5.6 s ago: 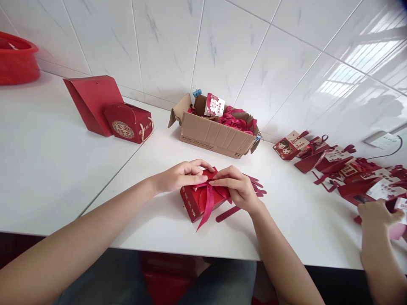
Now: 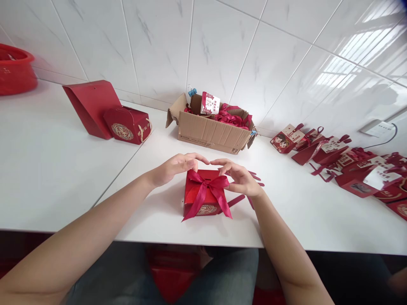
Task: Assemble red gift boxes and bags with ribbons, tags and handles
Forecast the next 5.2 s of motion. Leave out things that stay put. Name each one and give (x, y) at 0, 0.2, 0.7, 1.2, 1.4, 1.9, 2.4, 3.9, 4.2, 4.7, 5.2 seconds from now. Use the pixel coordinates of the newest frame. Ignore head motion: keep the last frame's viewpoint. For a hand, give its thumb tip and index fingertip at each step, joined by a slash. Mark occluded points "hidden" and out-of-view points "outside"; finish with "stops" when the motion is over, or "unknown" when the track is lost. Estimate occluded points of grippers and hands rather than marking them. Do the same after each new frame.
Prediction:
red gift box with ribbon bow: (204, 193) (205, 193) (202, 178) (204, 180) (204, 178) (204, 171) (206, 170) (207, 159) (205, 159) (214, 174) (214, 175)
left hand: (198, 160)/(193, 179) (198, 162)/(190, 180) (198, 150)/(194, 165) (198, 152)/(205, 168) (201, 160)/(203, 159) (199, 157)/(192, 161) (196, 182)/(197, 145) (200, 170)/(194, 141) (200, 170)/(193, 142) (205, 188)/(209, 154) (206, 191)/(211, 154)
right hand: (223, 187)/(221, 179) (224, 178)/(224, 180) (223, 169)/(224, 171) (212, 199)/(206, 170) (207, 198)/(209, 158) (205, 190)/(214, 155) (205, 188)/(216, 154) (214, 180)/(215, 155) (234, 159)/(225, 159) (234, 158)/(234, 162) (230, 159)/(230, 163)

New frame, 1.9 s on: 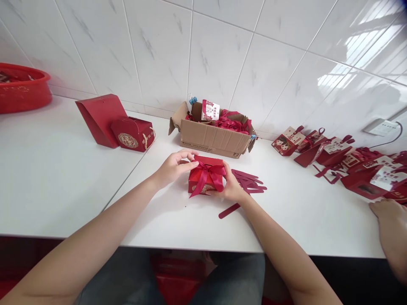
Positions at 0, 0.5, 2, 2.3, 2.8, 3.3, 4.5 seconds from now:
red gift box with ribbon bow: (206, 175) (207, 175) (208, 164) (206, 164) (215, 178) (216, 179) (205, 162)
left hand: (200, 162)/(194, 166) (198, 187)/(198, 150) (201, 175)/(195, 147) (202, 175)/(195, 148) (208, 193)/(210, 159) (208, 195)/(212, 160) (201, 174)/(195, 146)
right hand: (207, 194)/(215, 160) (207, 193)/(217, 159) (216, 184)/(216, 160) (234, 163)/(226, 163) (234, 163)/(235, 166) (230, 164)/(231, 167) (224, 165)/(226, 179)

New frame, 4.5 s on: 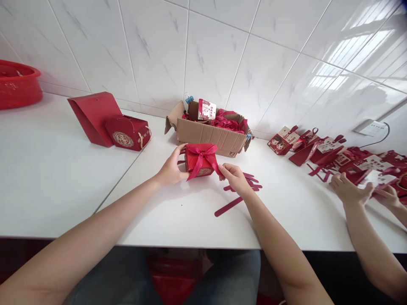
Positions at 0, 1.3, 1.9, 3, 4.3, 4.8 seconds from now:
red gift box with ribbon bow: (201, 161) (208, 167) (213, 159) (201, 173) stops
left hand: (197, 173)/(191, 145) (197, 183)/(198, 147) (196, 160)/(194, 170) (192, 154)/(193, 153) (193, 155)/(194, 150) (192, 158)/(191, 158)

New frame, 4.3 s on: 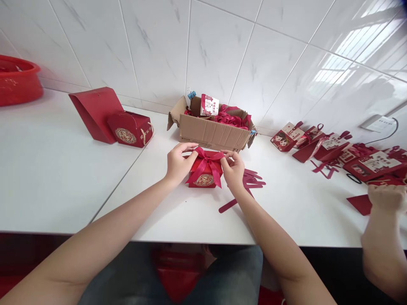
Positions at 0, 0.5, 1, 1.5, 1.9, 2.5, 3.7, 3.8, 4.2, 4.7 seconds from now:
red gift box with ribbon bow: (205, 169) (205, 170) (206, 173) (206, 174) (205, 174) (207, 174) (212, 176) (212, 176) (211, 174) (211, 165)
left hand: (196, 152)/(198, 147) (195, 154)/(194, 154) (196, 157)/(195, 158) (196, 156)/(193, 160) (195, 156)/(192, 160) (199, 159)/(194, 155) (203, 195)/(203, 148) (205, 194)/(203, 148) (205, 190)/(202, 145) (205, 183)/(200, 145)
right hand: (221, 156)/(225, 160) (224, 160)/(222, 154) (223, 164)/(208, 165) (220, 165)/(206, 165) (220, 165)/(206, 164) (225, 164)/(217, 156) (227, 163)/(227, 157) (228, 163)/(227, 157) (231, 164)/(230, 156) (213, 184)/(219, 152)

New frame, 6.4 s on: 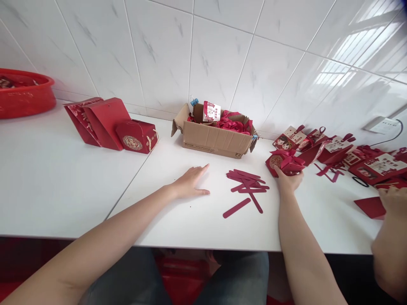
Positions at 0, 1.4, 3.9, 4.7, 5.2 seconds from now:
plain red tapered gift bag: (107, 121) (202, 152) (228, 176) stops
white and red printed tag: (212, 112) (212, 112) (226, 169) (231, 170) (230, 170)
left hand: (210, 195)/(211, 166) (199, 133)/(194, 128) (229, 144)/(227, 154) (234, 161)/(235, 161) (230, 160)/(231, 159)
right hand: (273, 165)/(299, 166) (247, 161)/(262, 144) (237, 164)/(242, 159) stops

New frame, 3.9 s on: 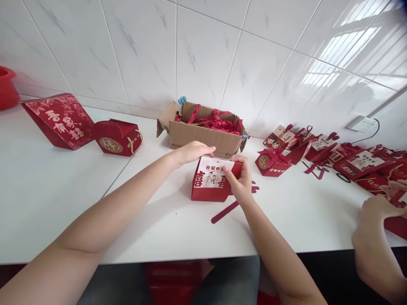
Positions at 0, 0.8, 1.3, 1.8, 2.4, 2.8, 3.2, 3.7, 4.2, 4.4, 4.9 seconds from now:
plain red tapered gift bag: (214, 182) (215, 183) (215, 183) (214, 184) (214, 183) (215, 182) (213, 179) (209, 152) (212, 158) (221, 166) (220, 164)
white and red printed tag: (214, 173) (218, 175) (218, 174) (217, 175) (217, 175) (217, 173) (216, 167) (210, 143) (215, 150) (225, 156) (222, 155)
left hand: (217, 147)/(215, 157) (220, 166)/(222, 166) (216, 165)/(218, 164) (216, 165)/(215, 166) (216, 165)/(212, 167) (217, 165)/(209, 169) (217, 159)/(209, 163) (212, 142)/(204, 139) (215, 157)/(207, 145) (223, 165)/(218, 150) (200, 132)/(196, 125)
right hand: (225, 168)/(231, 163) (227, 168)/(231, 159) (227, 170)/(231, 160) (226, 170)/(229, 163) (225, 168)/(229, 168) (226, 167)/(229, 169) (219, 171)/(225, 159) (256, 156)/(260, 147) (235, 161)/(241, 151) (225, 165)/(233, 152) (224, 162)/(228, 155)

